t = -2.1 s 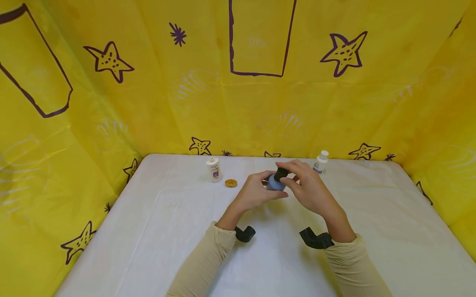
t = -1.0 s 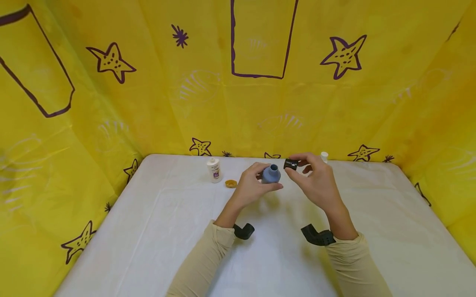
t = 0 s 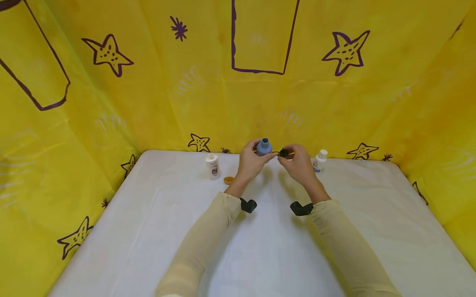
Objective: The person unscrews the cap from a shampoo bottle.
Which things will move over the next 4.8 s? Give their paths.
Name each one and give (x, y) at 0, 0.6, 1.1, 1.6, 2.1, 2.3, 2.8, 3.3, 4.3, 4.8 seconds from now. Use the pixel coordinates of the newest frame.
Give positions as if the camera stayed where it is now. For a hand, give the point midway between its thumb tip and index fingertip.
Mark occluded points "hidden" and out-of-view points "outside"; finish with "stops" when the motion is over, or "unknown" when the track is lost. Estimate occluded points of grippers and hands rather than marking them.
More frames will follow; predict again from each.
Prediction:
blue shampoo bottle: (263, 148) (259, 153) (258, 157) stops
black bottle cap: (284, 153) (281, 163) stops
left hand: (267, 147) (261, 152) (260, 155) (260, 156) (259, 147) (266, 144) (298, 148) (313, 154) (322, 165) (320, 166)
right hand: (279, 154) (278, 164) (276, 167) (276, 167) (283, 161) (293, 157) (320, 148) (327, 147) (323, 156) (319, 157)

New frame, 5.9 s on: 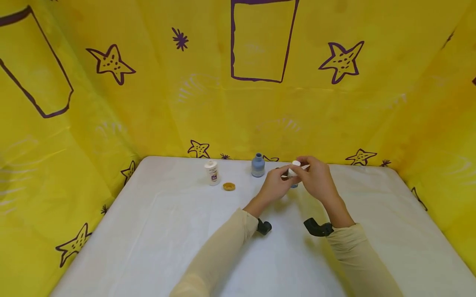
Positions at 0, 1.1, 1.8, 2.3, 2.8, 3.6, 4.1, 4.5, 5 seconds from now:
white bottle with blue label: (294, 175) (277, 184) stops
white bottle cap: (296, 164) (282, 172) (282, 177) (282, 173) (284, 175) (281, 171) (283, 174) (280, 172) (284, 175)
left hand: (300, 174) (284, 184) (282, 190) (284, 187) (285, 188) (284, 185) (285, 187) (283, 185) (285, 188)
right hand: (293, 163) (274, 175) (275, 179) (279, 175) (278, 177) (279, 173) (278, 177) (278, 173) (279, 177)

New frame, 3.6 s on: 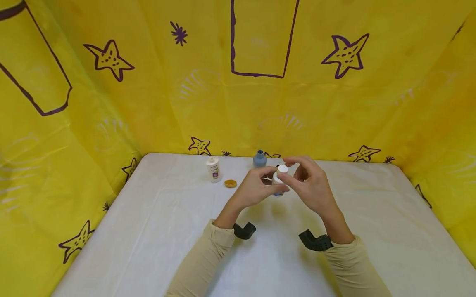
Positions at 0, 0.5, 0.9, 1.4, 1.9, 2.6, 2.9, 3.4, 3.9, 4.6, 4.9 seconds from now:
white bottle with blue label: (279, 181) (280, 183) (279, 181) (280, 184) (279, 181) (279, 183) (278, 182) (278, 181) (280, 182) (283, 168) (290, 167)
white bottle cap: (283, 169) (285, 172) (282, 170) (286, 173) (282, 170) (286, 175) (283, 173) (283, 172) (292, 170) (302, 167) (307, 167)
left hand: (285, 184) (287, 185) (284, 183) (287, 186) (284, 183) (287, 185) (284, 184) (284, 183) (287, 184) (289, 170) (293, 168)
right hand: (280, 171) (279, 175) (279, 171) (281, 175) (278, 172) (281, 178) (279, 175) (279, 173) (284, 173) (299, 170) (306, 168)

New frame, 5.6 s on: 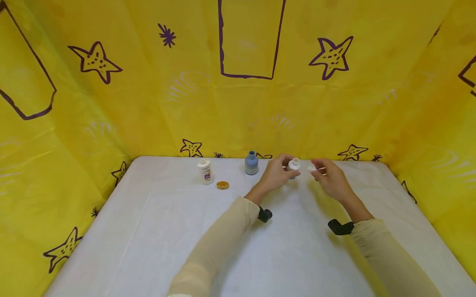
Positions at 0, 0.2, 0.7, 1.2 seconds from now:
white bottle cap: (312, 167) (315, 168) (318, 175) (314, 180)
right hand: (311, 167) (313, 168) (316, 176) (312, 182)

